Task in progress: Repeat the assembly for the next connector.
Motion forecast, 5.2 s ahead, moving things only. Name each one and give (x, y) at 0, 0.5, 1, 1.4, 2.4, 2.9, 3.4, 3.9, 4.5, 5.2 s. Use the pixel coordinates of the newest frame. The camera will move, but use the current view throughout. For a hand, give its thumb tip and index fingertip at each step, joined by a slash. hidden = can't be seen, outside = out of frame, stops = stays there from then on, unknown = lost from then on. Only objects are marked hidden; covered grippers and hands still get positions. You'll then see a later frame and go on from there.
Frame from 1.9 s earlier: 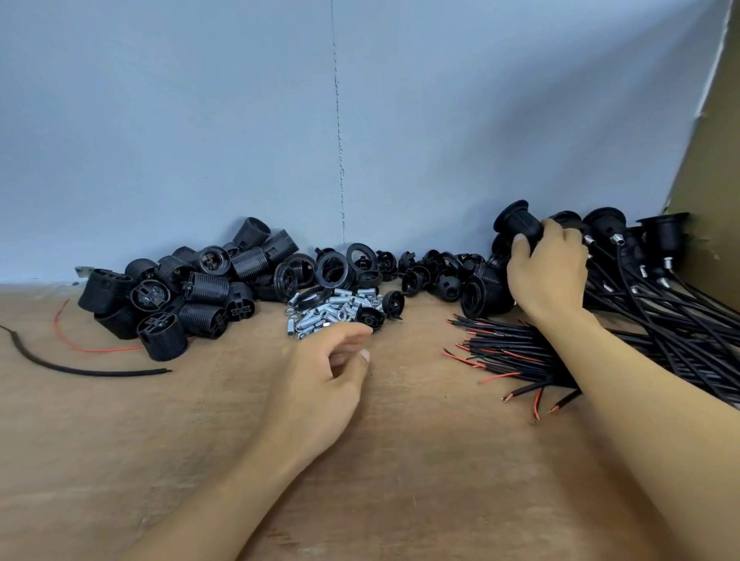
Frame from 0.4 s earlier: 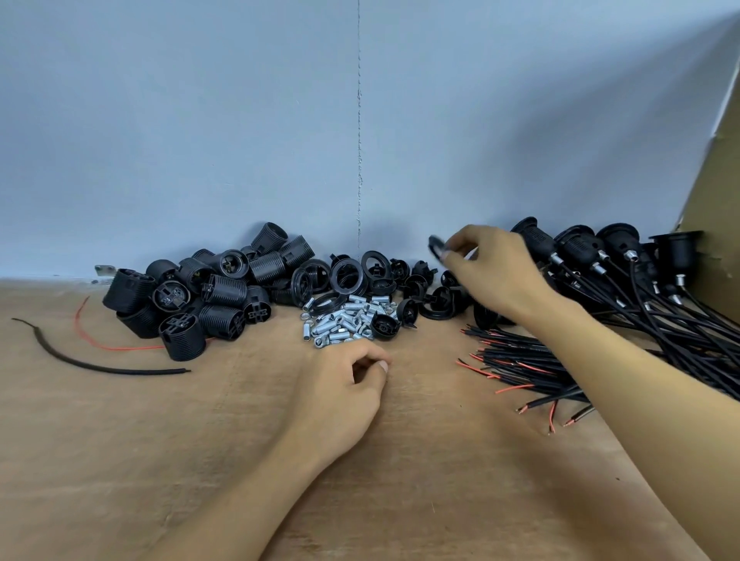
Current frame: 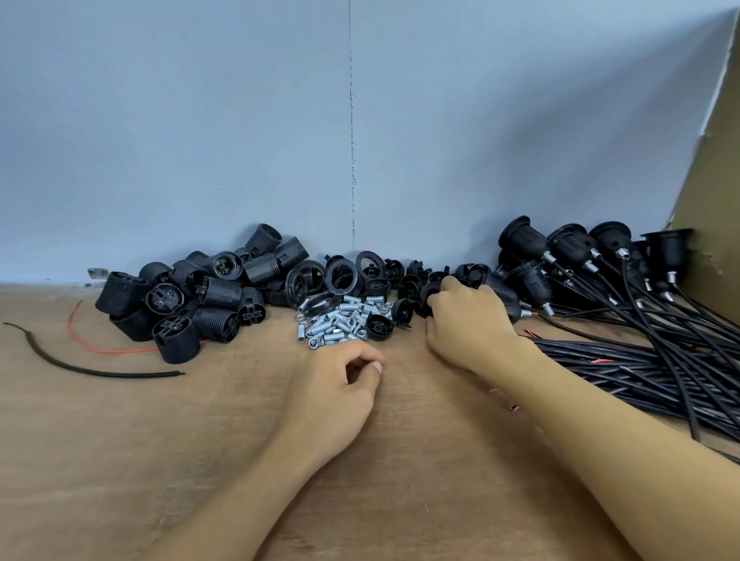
black plastic ring: (432, 294) (436, 291) (435, 277) (410, 244) hidden hidden (331, 278) stops
left hand: (375, 361)/(391, 364) (377, 361)/(393, 363) (377, 361)/(392, 362) (377, 360)/(393, 360) (358, 352)/(373, 352) (319, 353)/(314, 332) (313, 349)/(319, 318) (328, 344)/(340, 329) (326, 337)/(338, 333) (352, 340)/(352, 334)
right hand: (431, 312)/(436, 312) (434, 302)/(443, 299) (427, 284)/(443, 295) (408, 241)/(411, 262) (326, 282)/(308, 269) (300, 290)/(290, 291) (347, 326)/(343, 311) (360, 334)/(363, 327) (362, 338)/(363, 332) (373, 345)/(378, 338)

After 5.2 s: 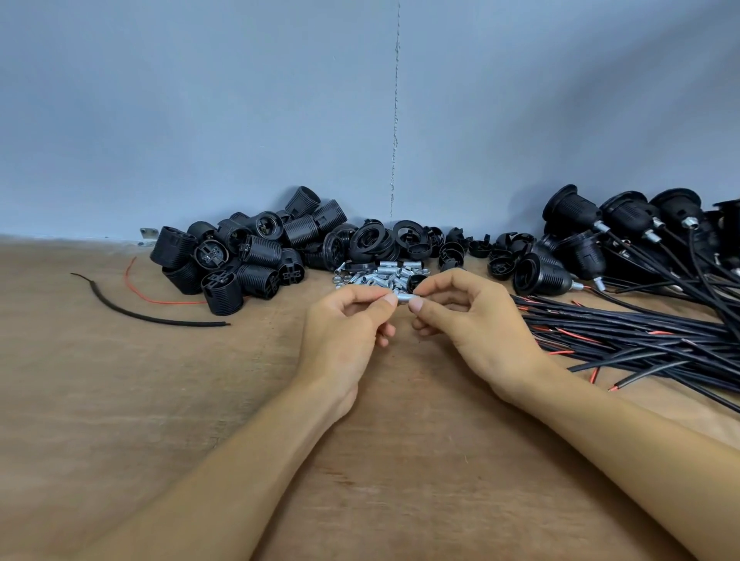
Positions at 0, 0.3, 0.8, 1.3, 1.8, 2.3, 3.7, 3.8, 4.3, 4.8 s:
small silver nut: (393, 297) (394, 299) (396, 295) (395, 293) (398, 296) (400, 297) (413, 294) (412, 295) stops
left hand: (391, 299)/(390, 294) (393, 302)/(388, 274) (394, 299)/(401, 288) (398, 299)/(408, 285) (398, 299)/(407, 290) (402, 306)/(410, 286) (415, 319)/(405, 286) (418, 297)/(407, 286) (415, 307)/(406, 290) (412, 314)/(406, 295)
right hand: (412, 305)/(417, 298) (415, 304)/(419, 297) (417, 301)/(416, 288) (416, 299)/(416, 288) (414, 298)/(414, 295) (419, 284)/(420, 307) (425, 281)/(420, 327) stops

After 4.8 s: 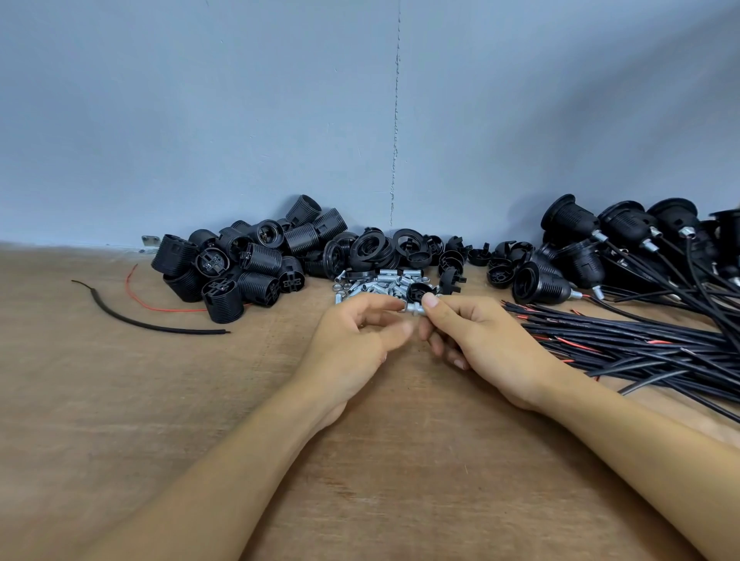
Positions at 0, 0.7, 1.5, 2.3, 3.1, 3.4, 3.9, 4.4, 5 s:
silver threaded tube: (416, 309) (427, 296) (424, 304) (417, 304) (416, 313) (416, 310) stops
small silver nut: (410, 308) (422, 296) (419, 304) (411, 304) (409, 313) (408, 310) hidden hidden (403, 309)
black plastic socket cap: (419, 293) (419, 293) hidden (390, 307) (395, 309) (394, 306) stops
left hand: (412, 322)/(407, 303) (403, 333)/(408, 308) (400, 328)/(408, 314) (401, 323)/(384, 288) (399, 325)/(394, 288) (400, 322)/(395, 286) (398, 322)/(390, 283) (400, 320)/(384, 285) (394, 322)/(386, 287)
right hand: (422, 291)/(419, 339) (430, 290)/(428, 311) (427, 304)/(425, 299) (417, 312)/(416, 304) (417, 318)/(414, 307) (416, 317)/(414, 309) (403, 332)/(399, 302) (403, 331)/(399, 305) (400, 339)/(409, 305)

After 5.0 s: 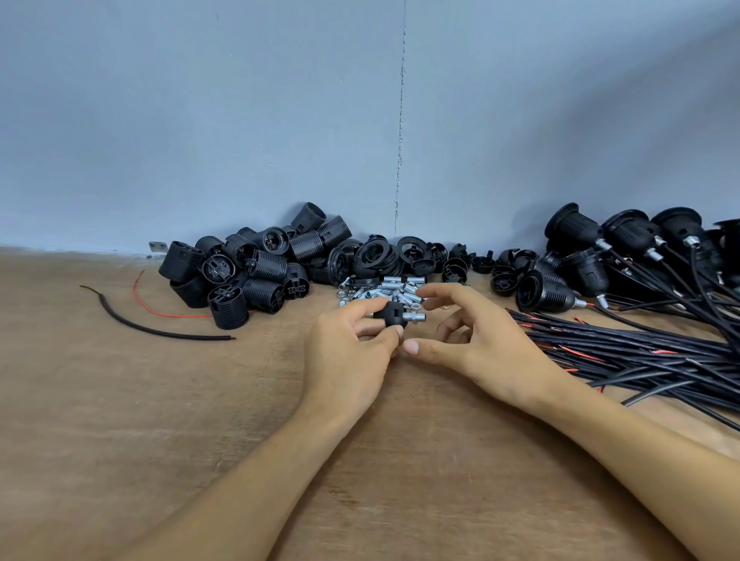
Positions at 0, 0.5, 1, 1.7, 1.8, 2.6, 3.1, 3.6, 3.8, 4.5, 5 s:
silver threaded tube: (415, 317) (415, 318) (414, 317) (419, 322) (425, 328) (435, 339) (446, 324) (432, 307) (429, 304) (424, 311) (433, 317)
small silver nut: (407, 317) (408, 318) (406, 317) (413, 322) (418, 326) hidden hidden (431, 312) (426, 306) (419, 311) (426, 315)
black plastic socket cap: (393, 315) (394, 316) (393, 315) (400, 318) (404, 320) (402, 321) (403, 322) (410, 324) (409, 321) (402, 312) (411, 311)
left hand: (398, 330)/(390, 295) (398, 329)/(387, 293) (398, 330)/(388, 295) (407, 333)/(403, 301) (408, 335)/(407, 303) (406, 336)/(404, 305) (408, 336)/(403, 305) (413, 336)/(405, 306) (413, 331)/(401, 303) (409, 324)/(401, 301) (411, 327)/(410, 297)
right hand: (405, 347)/(413, 313) (406, 347)/(417, 320) (406, 346)/(416, 337) (427, 315)/(424, 322) (424, 315)/(428, 328) (437, 319)/(435, 312) (431, 324)/(428, 320) (433, 300)/(431, 294) (434, 306)/(432, 298) (427, 314)/(428, 307) (440, 286)/(442, 344)

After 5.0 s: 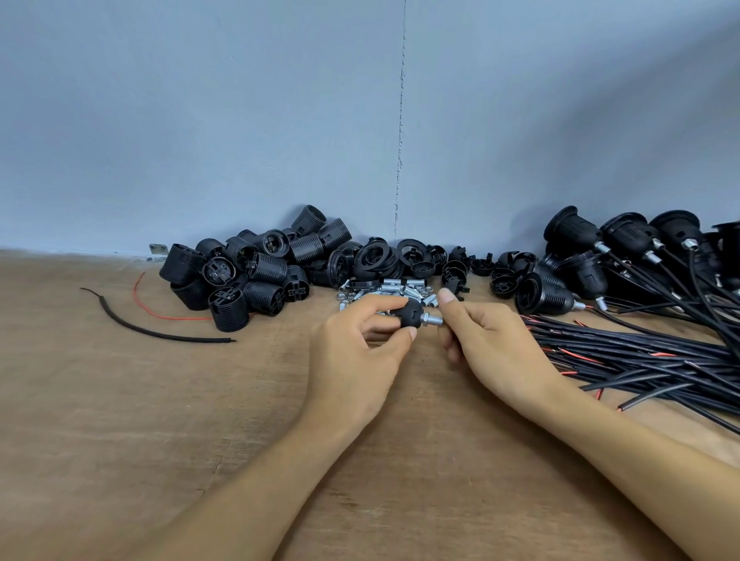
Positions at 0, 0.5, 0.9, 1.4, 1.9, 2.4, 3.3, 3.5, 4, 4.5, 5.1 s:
black plastic socket cap: (410, 313) (408, 314) (407, 314) (408, 316) (406, 316) (421, 335) (432, 334) (435, 320) (451, 346) (388, 301) (388, 304)
black cable with red wire: hidden hidden hidden hidden hidden hidden hidden (515, 320) (476, 336) (442, 304) (432, 311)
left hand: (411, 330)/(410, 300) (409, 329)/(405, 299) (408, 329)/(404, 298) (409, 329)/(406, 302) (412, 329)/(407, 305) (423, 333)/(421, 319) (432, 314)/(409, 311) (432, 302)/(431, 303) (459, 334)/(464, 327) (378, 284)/(391, 286) (370, 290)/(392, 291)
right hand: (440, 288)/(442, 347) (434, 292)/(432, 336) (428, 300)/(431, 336) (428, 304)/(434, 332) (430, 303)/(434, 332) (431, 305)/(454, 349) (528, 321)/(527, 319) (515, 305)/(504, 304) (436, 287)/(421, 289) (454, 309)/(448, 318) (450, 310)/(446, 321)

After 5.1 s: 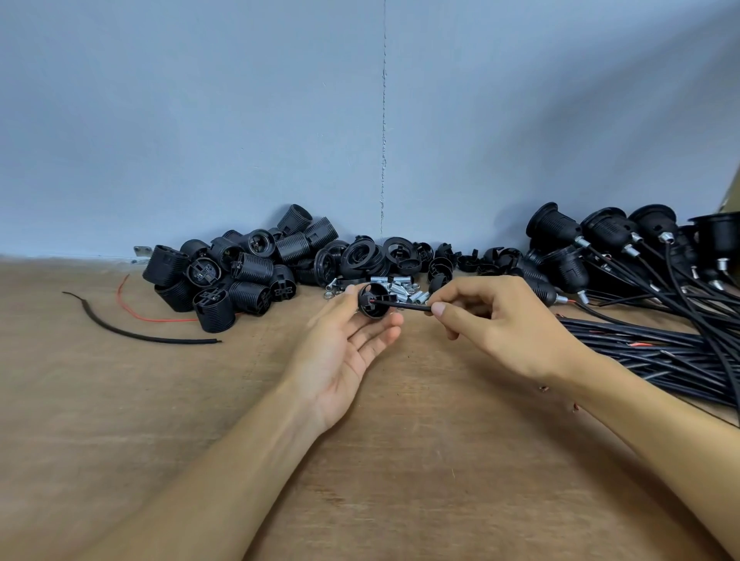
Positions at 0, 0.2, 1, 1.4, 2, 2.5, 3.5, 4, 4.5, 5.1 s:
silver threaded tube: hidden hidden (360, 305) (360, 303) (360, 299) (361, 297) (360, 293) (360, 290) (435, 302) (415, 327)
small silver nut: hidden hidden hidden hidden hidden hidden hidden hidden (432, 305) (411, 330)
black plastic socket cap: (373, 301) (374, 299) (387, 307) (398, 304) (348, 293) (378, 299) (374, 298) (376, 302) (415, 320) (397, 336)
black cable with red wire: (416, 307) (416, 307) (413, 306) (420, 304) (408, 303) (408, 307) (398, 307) (398, 331) (463, 280) (446, 313)
left hand: (355, 287)/(377, 288) (358, 287)/(375, 282) (381, 293)/(385, 284) (401, 302)/(403, 285) (352, 281)/(351, 266) (382, 297)/(381, 277) (379, 293)/(375, 286) (391, 300)/(384, 280) (418, 328)/(433, 299) (399, 345)/(413, 329)
right hand: (434, 305)/(430, 317) (431, 306)/(426, 314) (426, 306)/(425, 306) (417, 311)/(414, 295) (434, 305)/(431, 313) (426, 306)/(437, 319) (423, 282)/(405, 317) (402, 312)/(408, 349) (441, 262)/(429, 286) (453, 300)/(453, 321)

